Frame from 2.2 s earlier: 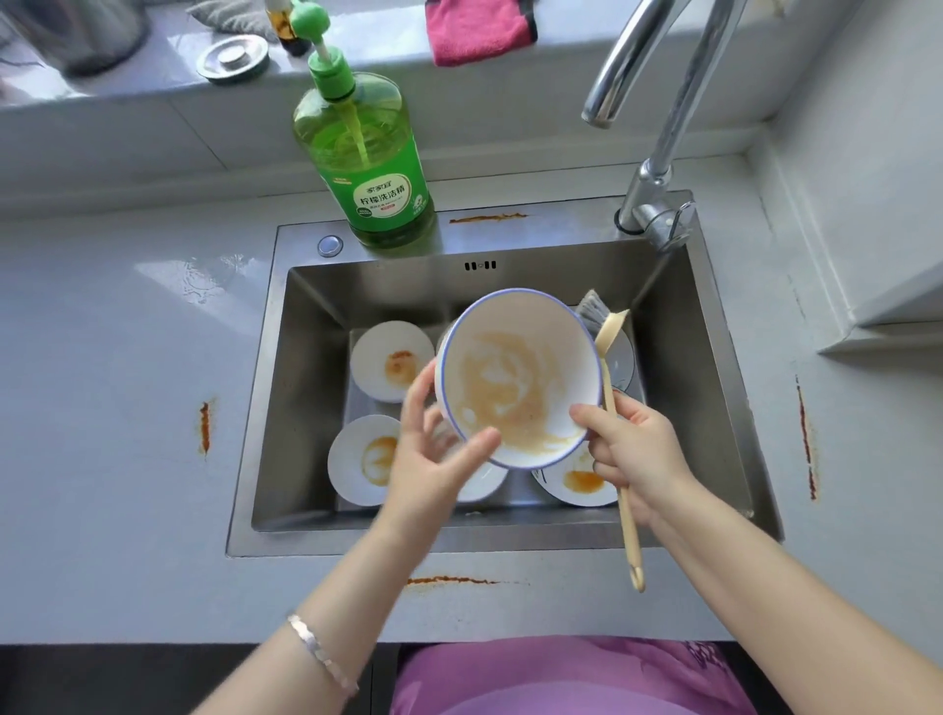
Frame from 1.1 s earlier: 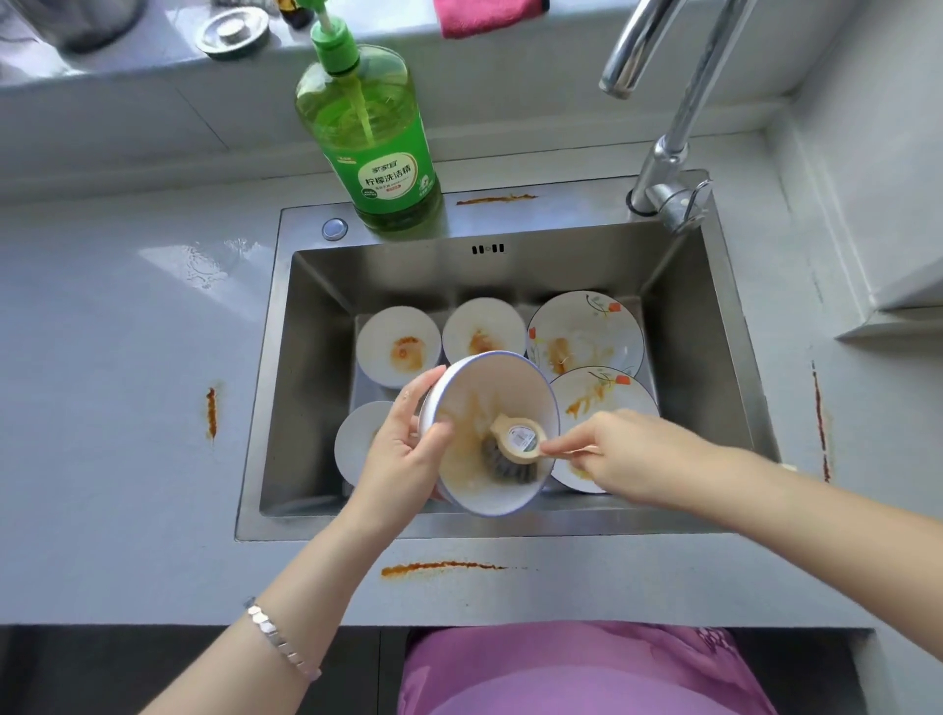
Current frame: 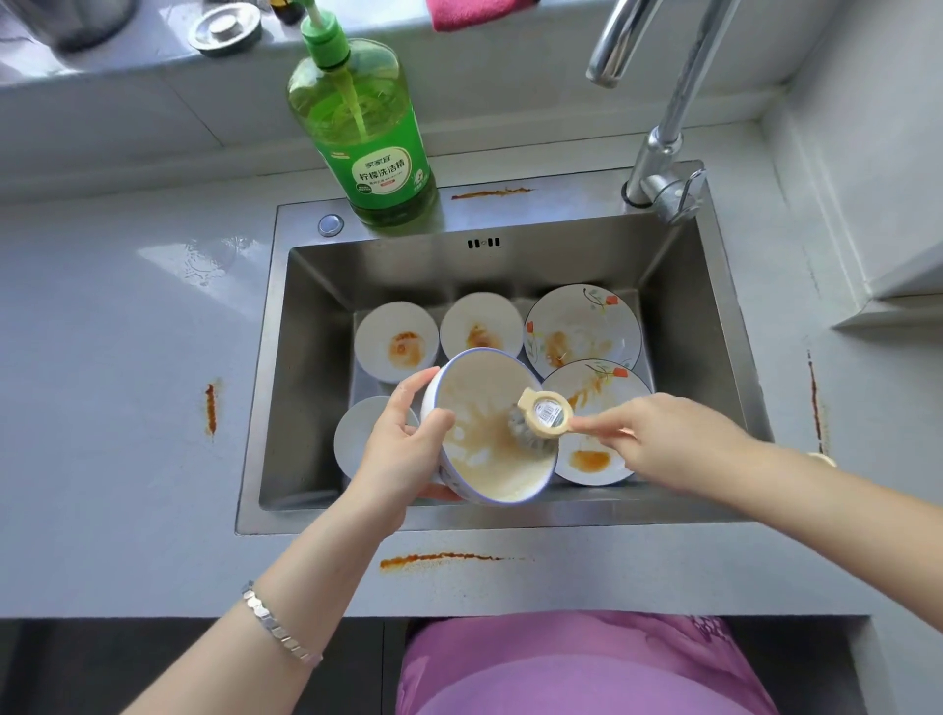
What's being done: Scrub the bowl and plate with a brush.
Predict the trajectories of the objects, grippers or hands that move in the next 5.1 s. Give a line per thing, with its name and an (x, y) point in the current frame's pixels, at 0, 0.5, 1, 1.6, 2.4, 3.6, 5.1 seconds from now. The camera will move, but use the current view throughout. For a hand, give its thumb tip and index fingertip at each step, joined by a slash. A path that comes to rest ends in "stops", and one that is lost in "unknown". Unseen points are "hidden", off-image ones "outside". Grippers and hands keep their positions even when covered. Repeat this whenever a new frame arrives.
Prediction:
long-handled dish brush: (575, 423) (606, 388) (608, 409) (561, 361) (579, 462) (567, 394) (606, 385)
white bowl with blue rim: (491, 426) (488, 434) (518, 368) (468, 365) (502, 434) (533, 444) (458, 384)
left hand: (445, 409)/(445, 366) (435, 404)/(451, 370) (490, 373)/(459, 316) (423, 366)/(403, 303) (458, 389)/(477, 353) (470, 416)/(488, 390) (399, 368)/(399, 334)
right hand: (597, 427)/(552, 419) (593, 402)/(587, 358) (570, 413)/(583, 357) (588, 374)/(553, 347) (587, 461)/(551, 465) (601, 402)/(550, 393) (619, 402)/(589, 370)

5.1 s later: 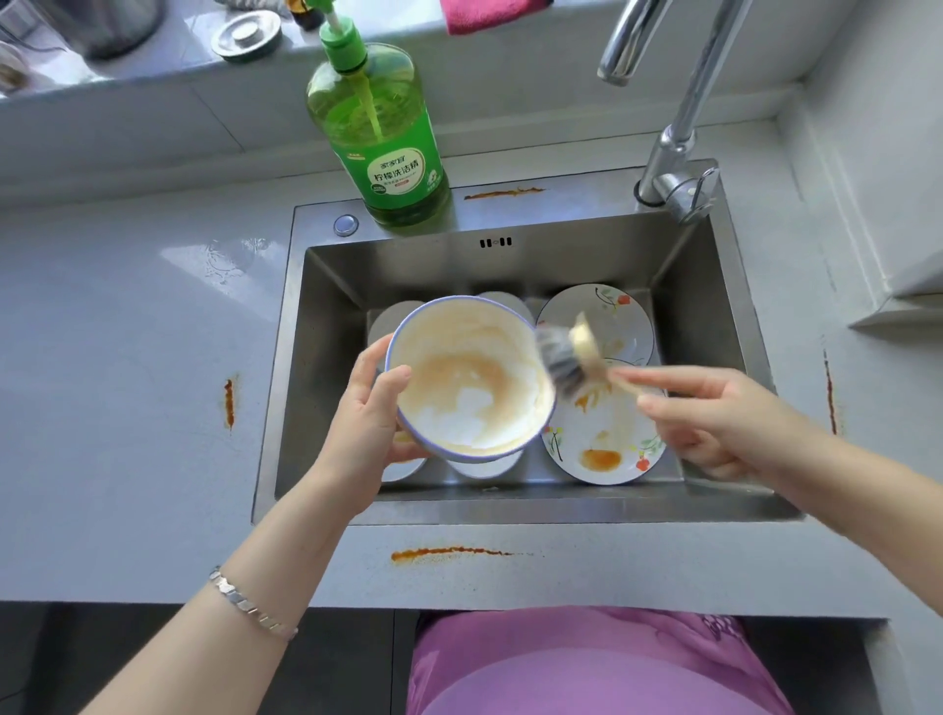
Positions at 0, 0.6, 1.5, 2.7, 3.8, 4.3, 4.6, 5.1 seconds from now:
long-handled dish brush: (616, 380) (635, 423) (582, 386) (524, 433) (625, 347) (562, 369) (619, 344) (561, 396)
white bowl with blue rim: (469, 379) (548, 421) (500, 408) (457, 379) (512, 394) (522, 434) (501, 403) (473, 411)
left hand: (412, 362)/(412, 329) (485, 404)/(475, 362) (506, 420)/(507, 386) (447, 356)/(455, 343) (476, 404)/(490, 383) (535, 430)/(521, 407) (507, 403)/(491, 390) (477, 413)/(474, 390)
right hand: (629, 397)/(599, 366) (592, 406)/(607, 362) (600, 402)/(565, 383) (546, 450)/(500, 414) (585, 421)/(584, 303) (563, 462)/(537, 339) (615, 358)/(600, 310) (583, 412)/(556, 371)

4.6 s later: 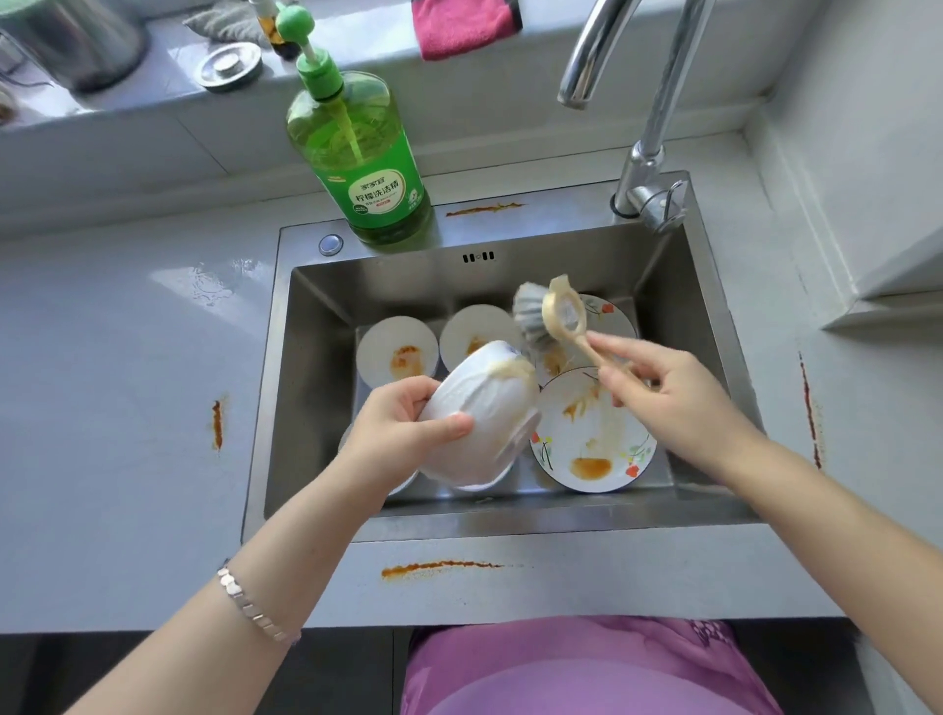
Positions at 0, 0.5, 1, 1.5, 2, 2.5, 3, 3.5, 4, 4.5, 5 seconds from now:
long-handled dish brush: (592, 354) (538, 407) (550, 397) (559, 382) (572, 380) (565, 376) (527, 396) (546, 398) (542, 403) (533, 424) (539, 402)
white bowl with blue rim: (480, 416) (453, 424) (439, 407) (450, 405) (441, 342) (453, 365) (429, 338) (435, 335) (457, 394) (443, 399) (455, 415)
left hand: (486, 416)/(471, 403) (455, 426)/(453, 403) (428, 420)/(431, 391) (433, 411)/(439, 386) (393, 330)/(408, 313) (403, 337)/(416, 330) (421, 325)/(412, 325) (419, 327)/(416, 325) (444, 374)/(433, 364) (423, 375)/(417, 365) (426, 386)/(427, 376)
right hand: (589, 368)/(573, 322) (561, 421)/(533, 382) (571, 407)/(542, 371) (573, 390)/(539, 365) (576, 386)/(553, 356) (569, 385)/(547, 360) (527, 409)/(514, 373) (549, 409)/(537, 374) (549, 412)/(526, 374) (544, 440)/(519, 403) (552, 410)/(528, 375)

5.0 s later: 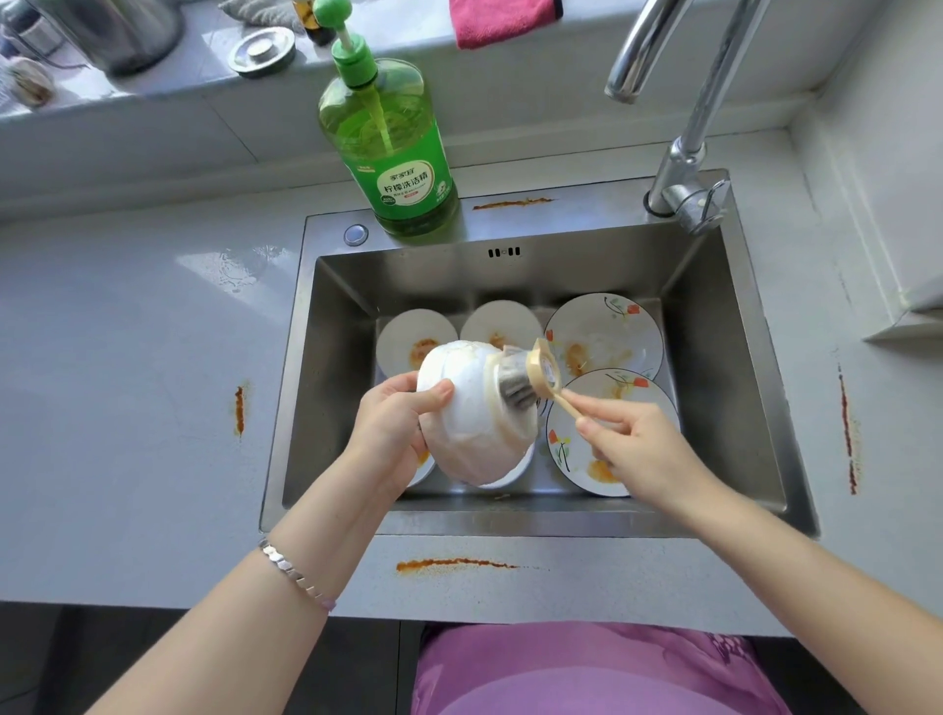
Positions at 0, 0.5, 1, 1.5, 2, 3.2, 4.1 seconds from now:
long-handled dish brush: (566, 405) (594, 431) (629, 441) (592, 419) (574, 392) (655, 358) (555, 412)
white bowl with blue rim: (476, 413) (482, 406) (490, 440) (498, 446) (495, 467) (495, 467) hidden
white bowl with blue rim: (501, 327) (501, 327) (501, 327) (501, 327) (485, 316) (552, 353) (509, 416)
left hand: (451, 384)/(452, 373) (475, 382)/(470, 372) (496, 460)/(483, 449) (499, 423)/(490, 422) (481, 365)/(477, 361) (500, 398)/(493, 349) (513, 443)/(468, 365)
right hand: (579, 414)/(556, 377) (600, 434)/(579, 411) (638, 446)/(622, 426) (599, 424)/(584, 402) (580, 400)/(566, 374) (625, 367)/(638, 310) (576, 415)/(539, 402)

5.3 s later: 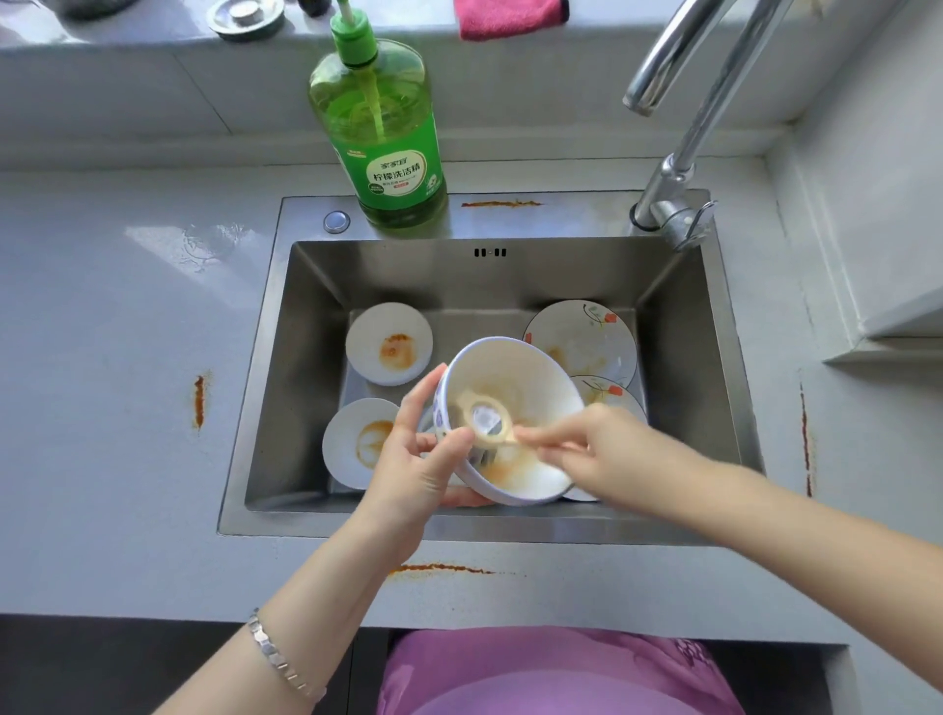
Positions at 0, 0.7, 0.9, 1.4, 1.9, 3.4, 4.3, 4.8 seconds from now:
long-handled dish brush: (516, 436) (497, 444) (538, 477) (570, 478) (628, 400) (583, 487) (570, 475) (588, 426)
white bowl with blue rim: (510, 420) (491, 404) (490, 437) (497, 459) (472, 444) (516, 444) (522, 441) (528, 452)
left hand: (477, 432)/(458, 368) (464, 437)/(432, 358) (445, 433)/(436, 354) (447, 421)/(463, 377) (428, 407)/(436, 368) (458, 437)/(467, 369) (475, 416)/(479, 363) (483, 427)/(490, 379)
right hand: (532, 443)/(502, 429) (519, 440)/(487, 428) (551, 474)/(519, 481) (585, 474)/(556, 486) (623, 423)/(614, 375) (598, 478)/(567, 488) (585, 466)/(556, 473) (610, 421)/(565, 408)

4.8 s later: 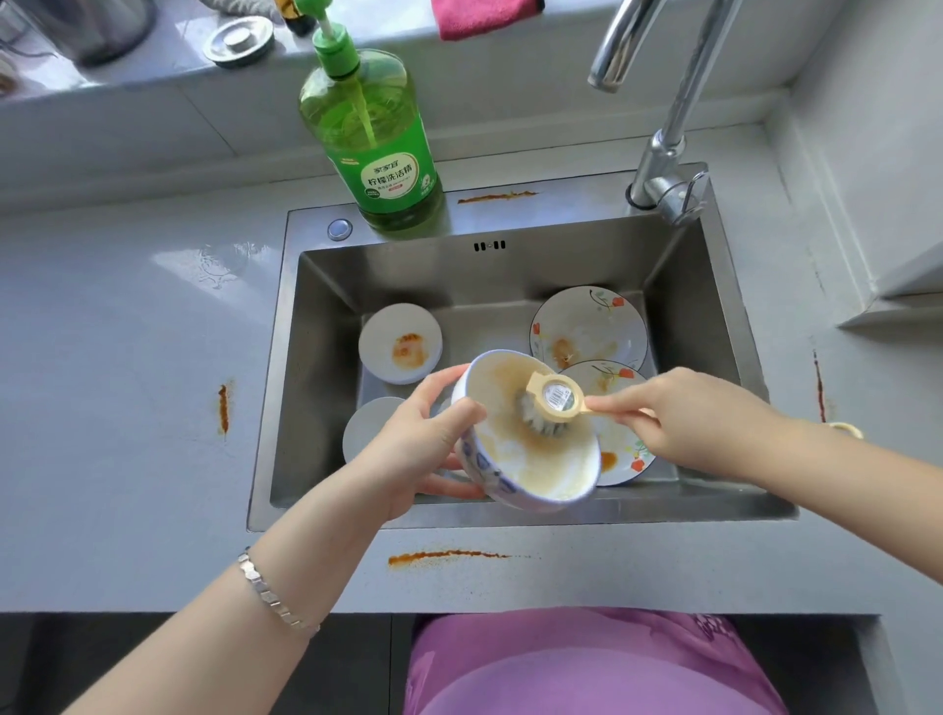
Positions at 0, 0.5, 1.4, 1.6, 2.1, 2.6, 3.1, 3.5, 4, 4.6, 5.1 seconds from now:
long-handled dish brush: (586, 404) (544, 385) (531, 406) (541, 397) (623, 385) (633, 414) (621, 370) (579, 421) (587, 386) (582, 377) (538, 343)
white bowl with blue rim: (525, 431) (537, 408) (531, 381) (541, 407) (486, 397) (545, 420) (528, 405) (505, 407) (493, 405) (483, 396) (479, 375)
left hand: (481, 410)/(487, 365) (500, 422)/(481, 362) (493, 386)/(482, 334) (500, 405)/(493, 355) (435, 406)/(426, 369) (497, 412)/(483, 363) (531, 421)/(523, 400) (506, 427)/(502, 399) (492, 422)/(493, 394) (490, 413)/(482, 383) (470, 352)/(474, 341)
right hand: (608, 397)/(563, 388) (562, 381)/(528, 364) (546, 402)/(511, 387) (559, 394)/(523, 386) (608, 393)/(606, 354) (594, 397)/(608, 362) (634, 374)/(610, 348) (598, 436)/(565, 414) (597, 394)/(566, 377) (599, 381)/(564, 360) (560, 365)/(527, 330)

